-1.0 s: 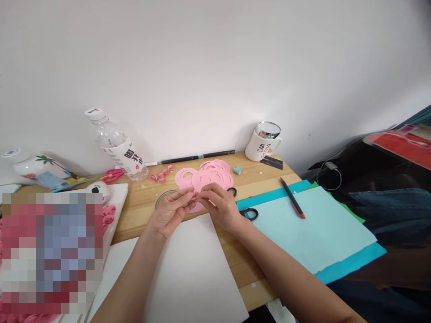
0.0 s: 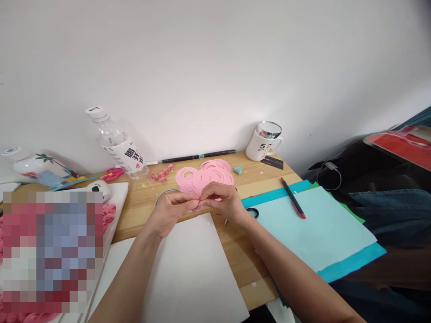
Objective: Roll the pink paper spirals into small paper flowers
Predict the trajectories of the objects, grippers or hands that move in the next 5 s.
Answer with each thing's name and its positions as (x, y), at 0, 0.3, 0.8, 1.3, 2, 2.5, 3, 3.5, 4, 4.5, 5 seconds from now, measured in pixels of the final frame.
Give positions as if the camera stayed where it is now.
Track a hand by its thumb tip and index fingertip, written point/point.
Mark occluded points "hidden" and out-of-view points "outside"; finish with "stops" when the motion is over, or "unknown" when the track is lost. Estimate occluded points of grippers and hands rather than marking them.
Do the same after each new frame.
small rolled pink paper flower: (199, 200) (198, 194) (197, 191) (198, 191) (197, 191) (198, 192) (198, 192) (199, 192) (198, 193) (187, 166) (174, 163)
left hand: (199, 201)/(201, 200) (200, 197)/(199, 192) (203, 196)/(199, 191) (203, 196)/(199, 190) (201, 195)/(199, 190) (201, 195)/(198, 192) (203, 195)/(199, 193) (204, 196)/(199, 193) (205, 196)/(199, 194) (185, 189)/(179, 185) (176, 190)/(171, 185)
right hand: (199, 203)/(203, 203) (201, 194)/(200, 193) (199, 194)/(199, 193) (200, 194)/(200, 187) (200, 196)/(198, 190) (199, 196)/(199, 191) (200, 196)/(199, 193) (201, 194)/(199, 193) (203, 195)/(199, 194) (193, 166)/(188, 169) (178, 162)/(175, 164)

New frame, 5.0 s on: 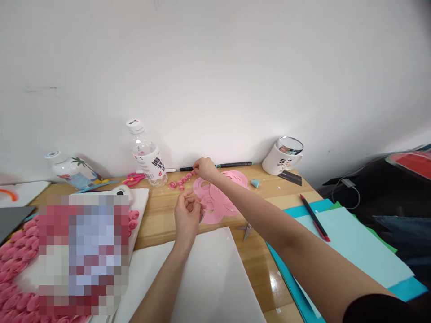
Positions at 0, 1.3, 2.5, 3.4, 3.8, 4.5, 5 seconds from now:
pink paper spiral: (213, 191) (220, 192) (219, 206) (221, 224) stops
left hand: (199, 200)/(193, 193) (208, 196)/(210, 202) (221, 202)/(217, 195) (222, 204)/(221, 202) (223, 205)/(220, 207) (228, 206)/(223, 212) (225, 206)/(221, 206)
right hand: (197, 170)/(194, 171) (228, 187)/(227, 186) (229, 201)/(228, 193) (230, 202)/(224, 205) (230, 203)/(223, 203) (229, 209)/(223, 206) (230, 204)/(224, 207)

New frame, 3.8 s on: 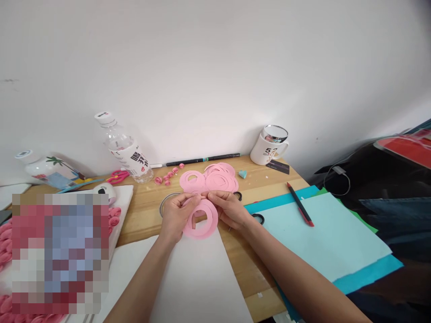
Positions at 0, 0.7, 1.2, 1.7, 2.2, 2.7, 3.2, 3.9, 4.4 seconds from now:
right hand: (209, 196)/(203, 196) (208, 202)/(204, 199) (209, 197)/(205, 200) (209, 197)/(206, 196) (210, 198)/(207, 192) (209, 197)/(208, 192) (208, 198)/(211, 191) (210, 196)/(205, 189) (209, 200)/(210, 193)

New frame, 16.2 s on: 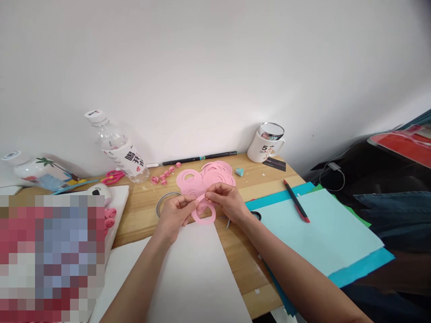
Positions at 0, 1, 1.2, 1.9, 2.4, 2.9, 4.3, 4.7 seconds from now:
left hand: (202, 201)/(200, 206) outside outside outside (228, 203)/(225, 198) (201, 200)/(202, 199) (201, 199)/(199, 201) (200, 199)/(194, 207)
right hand: (208, 195)/(209, 194) (203, 202)/(203, 197) (203, 204)/(203, 197) (206, 196)/(203, 191) stops

